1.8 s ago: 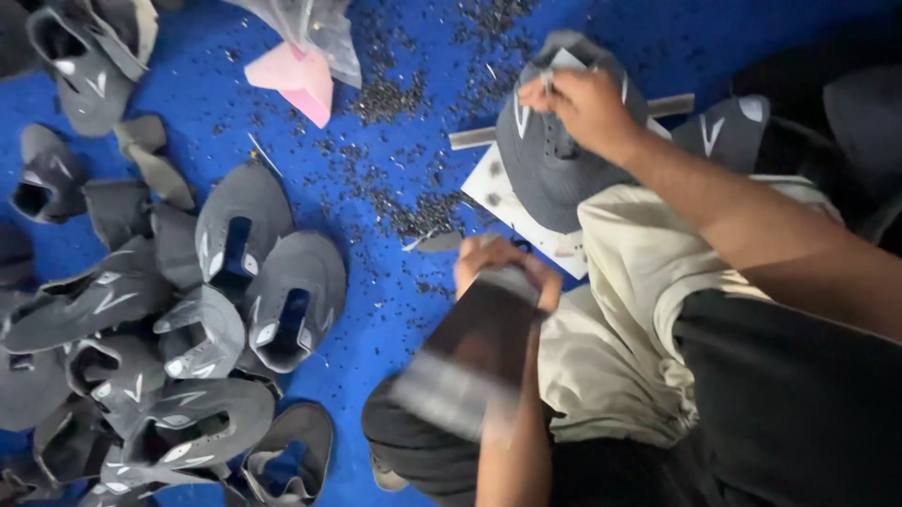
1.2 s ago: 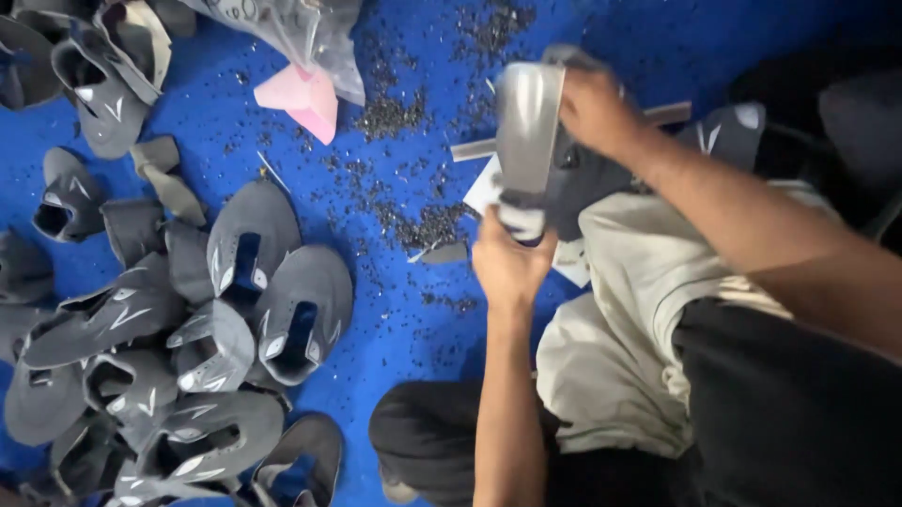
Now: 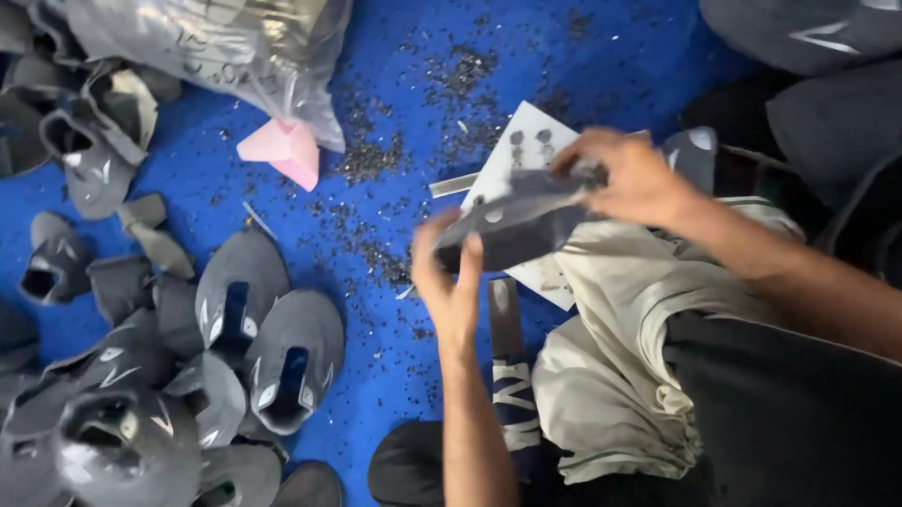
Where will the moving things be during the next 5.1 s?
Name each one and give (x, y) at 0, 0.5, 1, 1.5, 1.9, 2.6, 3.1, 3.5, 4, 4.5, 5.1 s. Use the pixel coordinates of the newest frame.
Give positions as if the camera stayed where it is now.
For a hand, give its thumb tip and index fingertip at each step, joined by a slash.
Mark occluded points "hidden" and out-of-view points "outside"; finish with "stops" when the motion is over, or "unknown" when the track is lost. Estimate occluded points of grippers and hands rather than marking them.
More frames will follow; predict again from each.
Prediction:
flat metal bar with cloth-wrapped handle: (512, 377) (512, 377) (512, 377) (510, 323) (464, 270) (465, 241) (503, 224) (528, 200) (527, 188) (515, 181) (390, 415)
thin metal hole punch: hidden hidden (563, 181) (546, 151) (540, 152) (546, 126) (553, 101) (551, 139) (545, 123) (539, 107) (505, 139)
grey shoe upper with white marks: (514, 223) (527, 147) (524, 169) (531, 156) stops
left hand: (475, 246)/(436, 214) (476, 208)/(494, 174) (539, 266)/(544, 226) (538, 360)/(483, 328) (519, 353)/(457, 321) (536, 314)/(503, 313) (548, 285)/(520, 282) (559, 270)/(526, 260) (556, 260)/(523, 247) (549, 242)/(504, 229) (499, 331)/(452, 339)
right hand: (587, 190)/(564, 154) (597, 132)/(546, 110) (575, 195)/(563, 179) (538, 152)/(531, 150) (542, 159)/(535, 160) (537, 127)/(533, 137) (541, 108)/(532, 114) (556, 137)/(540, 136) (545, 131)/(533, 123) (542, 106)/(527, 103) (499, 150)/(493, 153)

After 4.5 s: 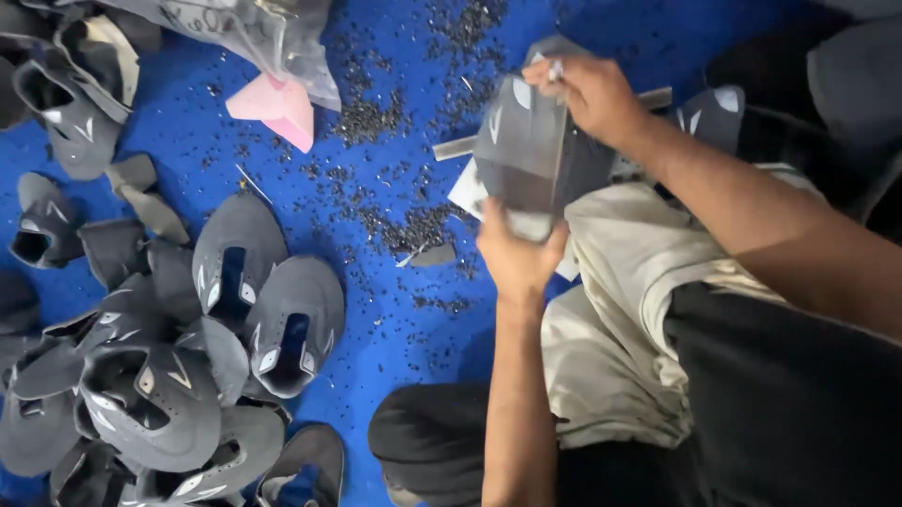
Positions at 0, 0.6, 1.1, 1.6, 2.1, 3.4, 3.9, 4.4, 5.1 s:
flat metal bar with cloth-wrapped handle: (528, 162) (375, 433) (409, 244) (367, 323) (370, 281) (528, 377) stops
thin metal hole punch: (554, 73) (514, 109) (519, 81) (523, 70) (526, 61) outside hidden hidden hidden
grey shoe upper with white marks: (557, 138) (557, 138) (557, 138) (557, 138) (557, 138) (557, 138) (279, 48) (99, 413) (99, 413)
grey shoe upper with white marks: hidden hidden hidden hidden hidden hidden outside (544, 3) (551, 136)
left hand: (558, 225)/(510, 209) (501, 326)/(450, 332) (514, 277)/(477, 272) (521, 270)/(482, 274) (510, 274)/(467, 277) (489, 323)/(452, 310) (504, 98)/(461, 68) (487, 72)/(492, 37) (546, 248)/(554, 211)
right hand: (557, 72)/(541, 68) (507, 120)/(501, 123) (509, 89)/(507, 96) (512, 75)/(507, 83) (514, 55)/(511, 66) (620, 28)/(634, 2) outside unknown

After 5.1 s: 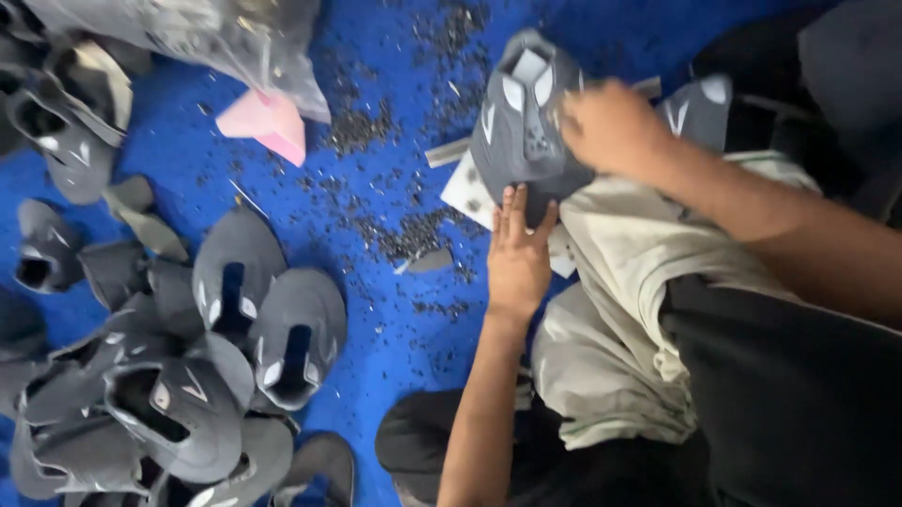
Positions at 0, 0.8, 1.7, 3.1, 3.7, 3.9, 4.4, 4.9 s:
flat metal bar with cloth-wrapped handle: (523, 387) (350, 411) (537, 189) (348, 413) (406, 255) (418, 445) (343, 419) (366, 387)
thin metal hole punch: hidden (535, 121) hidden (541, 54) (510, 95) (503, 98) (509, 86) (514, 73)
left hand: (539, 244)/(545, 206) (517, 346)/(434, 313) (557, 252)/(526, 242) (529, 266)/(486, 266) (505, 296)/(472, 300) (498, 327)/(446, 323) (506, 270)/(468, 277) (509, 277)/(468, 281)
right hand: (567, 135)/(561, 128) (535, 131)/(516, 125) (553, 120)/(538, 117) (531, 42)/(526, 51) (500, 102)/(495, 105) (500, 103)/(496, 107) (501, 91)/(498, 96) (504, 77)/(502, 84)

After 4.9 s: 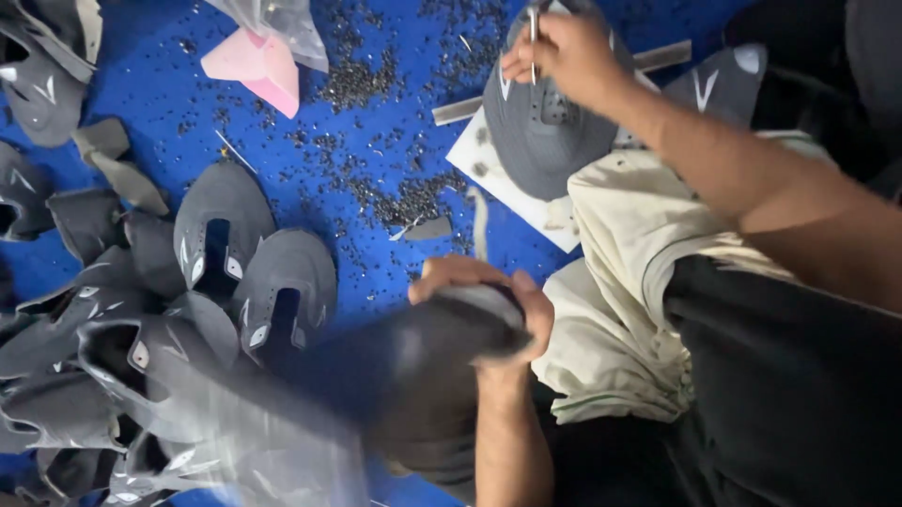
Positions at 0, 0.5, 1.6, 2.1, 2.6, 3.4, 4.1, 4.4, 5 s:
flat metal bar with cloth-wrapped handle: (374, 373) (408, 385) (521, 342) stops
thin metal hole punch: (534, 44) (530, 33) hidden hidden hidden hidden hidden (604, 115) (634, 57)
grey shoe upper with white marks: (552, 101) (552, 101) (552, 101) (593, 97) outside hidden hidden hidden hidden
grey shoe upper with white marks: hidden hidden hidden hidden outside outside (556, 90) (555, 99) (558, 89)
left hand: (527, 264)/(484, 267) (522, 241)/(473, 228) (488, 205)/(442, 195) (511, 179)/(499, 161) (516, 24)/outside (478, 69)/(504, 15) (549, 198)/(554, 151) (497, 129)/(458, 110) (494, 125)/(463, 106)
right hand: (524, 47)/(521, 55) (523, 38)/(517, 44) outside unknown

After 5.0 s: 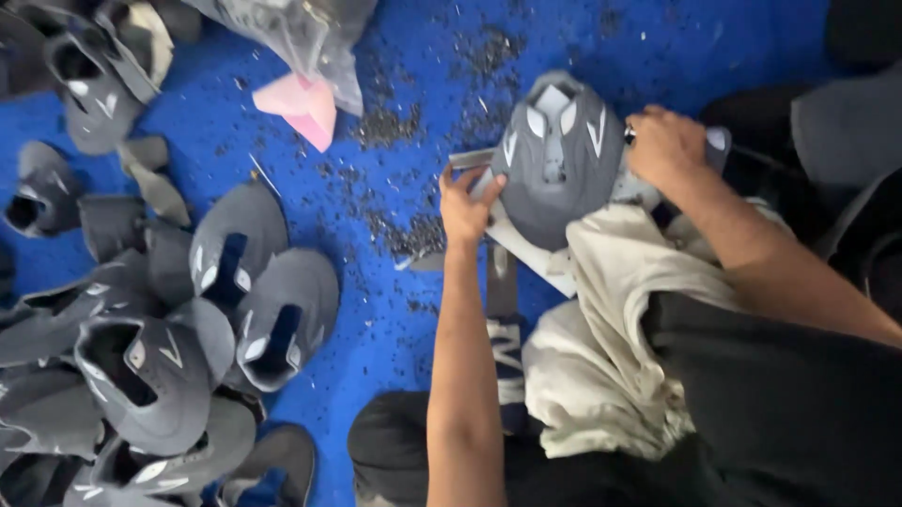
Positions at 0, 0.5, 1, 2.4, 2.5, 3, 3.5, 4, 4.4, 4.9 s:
flat metal bar with cloth-wrapped handle: (505, 345) (505, 345) (509, 324) (548, 187) (533, 183) (539, 195) (543, 181) (562, 155) (473, 220) (512, 201)
thin metal hole punch: (629, 135) (636, 86) (568, 140) (569, 129) (581, 98) (582, 96) (580, 103) (557, 123) (540, 139) (545, 141)
left hand: (505, 177)/(478, 159) (494, 222)/(455, 199) (529, 371)/(490, 343) (568, 267)/(537, 257) (563, 264)/(532, 257) (567, 263)/(538, 250) (569, 250)/(540, 238) (565, 238)/(535, 228) (533, 289)/(500, 289) (542, 263)/(515, 260)
right hand: (641, 135)/(630, 123) (620, 94)/(615, 92) (559, 144)/(554, 146) (565, 145)/(553, 141) (564, 108)/(557, 117) (570, 112)/(561, 112) (577, 106)/(562, 104) (571, 110)/(557, 105) (531, 135)/(526, 139) (540, 150)/(536, 149)

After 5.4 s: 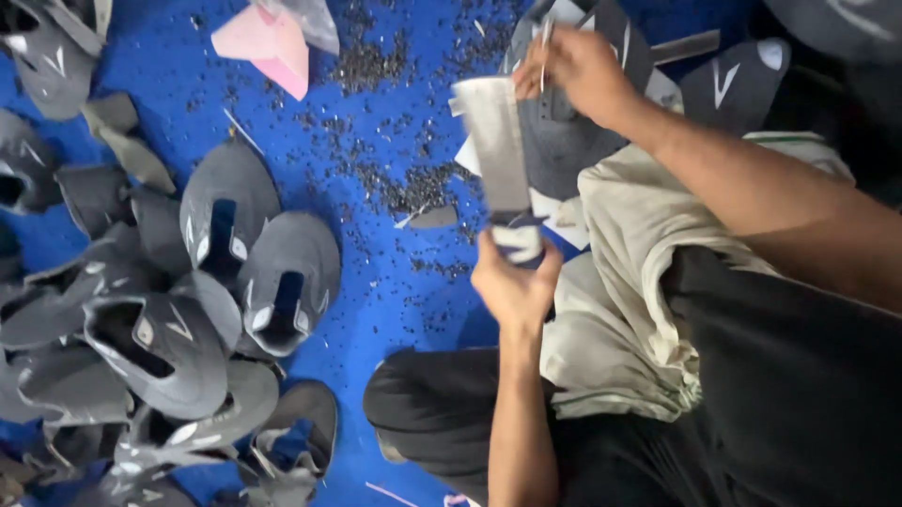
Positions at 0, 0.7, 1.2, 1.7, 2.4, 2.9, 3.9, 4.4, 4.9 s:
flat metal bar with cloth-wrapped handle: (502, 176) (393, 409) (392, 419) (530, 350) (530, 350) (530, 350) (519, 325) (515, 315) (451, 429)
thin metal hole punch: (544, 55) (536, 33) (540, 11) hidden hidden hidden hidden (576, 88) (575, 113)
grey shoe upper with white marks: hidden hidden hidden hidden (596, 116) outside (564, 95) (565, 111) (565, 111)
left hand: (550, 243)/(516, 235) (528, 246)/(483, 249) (536, 211)/(496, 203) (522, 318)/(482, 298) (561, 169)/(471, 97) (483, 43)/outside (558, 263)/(536, 221) (539, 333)/(491, 300) (558, 326)/(499, 298)
right hand: (541, 74)/(532, 60) (523, 34)/(522, 43) outside/(523, 15) unknown

